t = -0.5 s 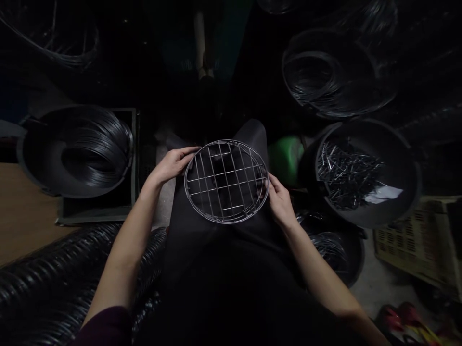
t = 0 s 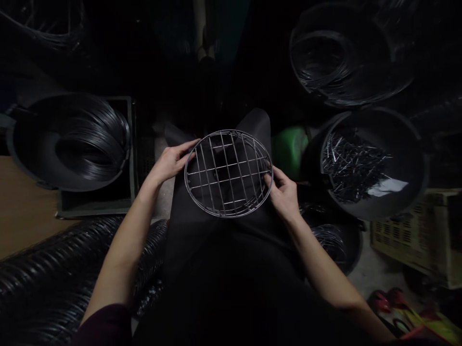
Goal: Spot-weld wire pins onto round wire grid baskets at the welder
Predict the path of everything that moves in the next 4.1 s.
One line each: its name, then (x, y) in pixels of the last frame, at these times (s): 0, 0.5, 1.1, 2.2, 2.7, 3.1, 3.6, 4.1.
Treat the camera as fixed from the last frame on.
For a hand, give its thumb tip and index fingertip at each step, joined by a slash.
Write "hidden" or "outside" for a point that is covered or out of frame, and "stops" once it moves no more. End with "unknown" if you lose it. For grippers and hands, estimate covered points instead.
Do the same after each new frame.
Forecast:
round wire grid basket: (229, 173) (235, 170) (231, 175) (230, 174) (232, 171) (234, 169) (225, 171) (242, 129)
left hand: (198, 154)/(200, 142) (201, 153)/(202, 143) (191, 150)/(195, 143) (199, 152)/(201, 139) (202, 153)/(204, 140) (202, 152)/(204, 139) (209, 140)/(212, 125) (215, 162)/(230, 98)
right hand: (265, 173)/(263, 163) (258, 201)/(262, 180) (247, 206)/(261, 182) (266, 179)/(266, 165) (259, 204)/(265, 179) (236, 208)/(266, 178) (346, 147)/(342, 147) (338, 147)/(335, 141)

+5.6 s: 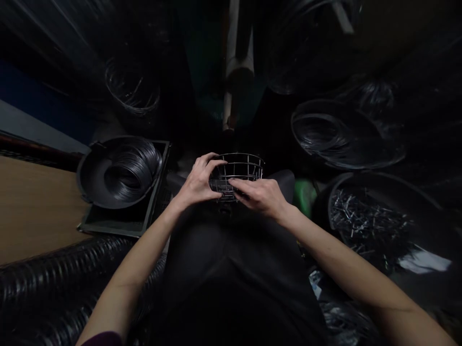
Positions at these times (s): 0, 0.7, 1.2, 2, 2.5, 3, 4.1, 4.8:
round wire grid basket: (237, 176) (234, 156) (233, 149) (229, 143) (227, 132) (215, 150) (230, 152) (225, 142)
left hand: (222, 192)/(225, 164) (219, 172)/(222, 142) (220, 162)/(222, 132) (224, 151)/(215, 108) (221, 139)/(207, 94) (203, 159)/(178, 126) (223, 162)/(221, 135) (221, 147)/(216, 122)
right hand: (234, 191)/(227, 181) (234, 169)/(227, 162) (234, 157)/(229, 151) (245, 141)/(248, 144) (252, 122)/(252, 128) (276, 202)/(271, 196) (235, 158)/(230, 153) (242, 141)/(242, 141)

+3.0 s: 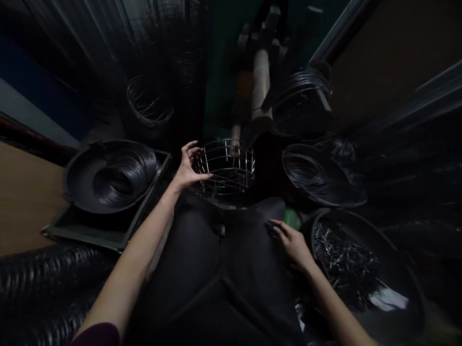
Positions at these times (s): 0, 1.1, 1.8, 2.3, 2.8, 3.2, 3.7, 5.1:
round wire grid basket: (224, 168) (238, 173) (235, 163) (235, 157) (233, 156) (230, 145) (228, 144) (235, 184)
left hand: (214, 175)/(196, 142) (230, 180)/(233, 157) (230, 167)/(229, 146) (231, 157)/(229, 134) (216, 173)/(202, 139) (210, 175)/(205, 135) (209, 173)/(203, 134) (227, 196)/(229, 174)
right hand: (273, 224)/(268, 218) (243, 178)/(237, 174) (250, 165)/(249, 165) (252, 155)/(255, 153) unknown

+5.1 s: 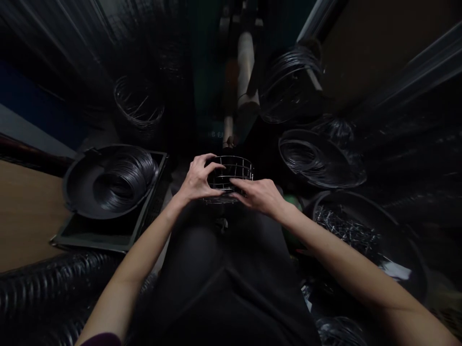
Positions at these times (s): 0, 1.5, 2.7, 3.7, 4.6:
round wire grid basket: (230, 178) (228, 159) (229, 171) (232, 169) (230, 163)
left hand: (223, 190)/(222, 168) (226, 160)/(219, 137) (219, 180)/(217, 156) (226, 175)/(225, 156) (217, 167)/(221, 140)
right hand: (234, 190)/(230, 182) (244, 156)/(243, 156) (250, 191)/(247, 185) (236, 176)/(229, 169) (244, 164)/(243, 162)

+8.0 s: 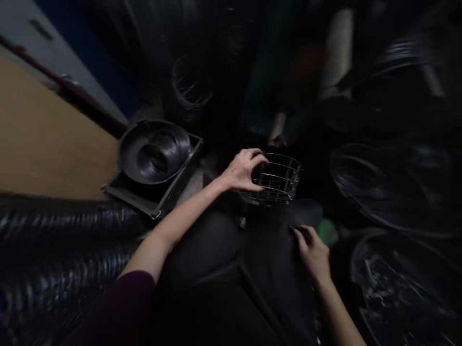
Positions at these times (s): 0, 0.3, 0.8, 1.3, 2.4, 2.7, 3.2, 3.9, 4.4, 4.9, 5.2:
round wire grid basket: (271, 178) (270, 179) (277, 175) (277, 172) (276, 164) (273, 156) (275, 145) (265, 169) (273, 171) (274, 164) (274, 163)
left hand: (261, 189)/(266, 165) (262, 191)/(268, 170) (263, 187)/(269, 164) (264, 180)/(271, 158) (269, 166)/(272, 141) (269, 157)/(272, 130) (269, 150)/(271, 113) (252, 175)/(259, 149) (260, 175)/(270, 155) (263, 170)/(273, 148) (267, 167)/(272, 144)
right hand: (299, 225)/(302, 225) (281, 200)/(278, 200) (277, 189)/(271, 176) (282, 183)/(270, 174) (287, 166)/(280, 159) (291, 156)/(289, 156) (322, 151)/(311, 156) (286, 199)/(284, 191) (278, 180)/(271, 169) (281, 172)/(274, 164) (284, 170)/(278, 159)

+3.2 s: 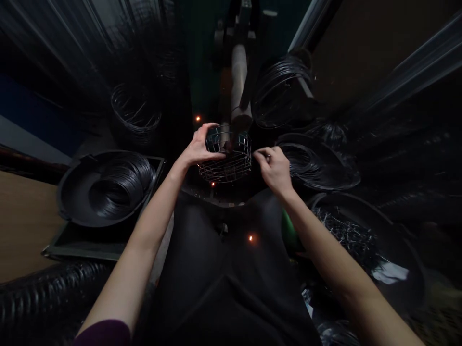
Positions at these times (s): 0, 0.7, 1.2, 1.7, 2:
round wire grid basket: (225, 156) (221, 179) (229, 178) (228, 172) (228, 171)
left hand: (221, 161)/(213, 130) (213, 187)/(211, 163) (221, 185)/(222, 165) (222, 179)/(223, 158) (223, 176)/(222, 156)
right hand: (258, 153)/(254, 159) (243, 201)/(242, 193) (235, 185)/(228, 177) (235, 178)/(229, 171) (237, 176)/(231, 167)

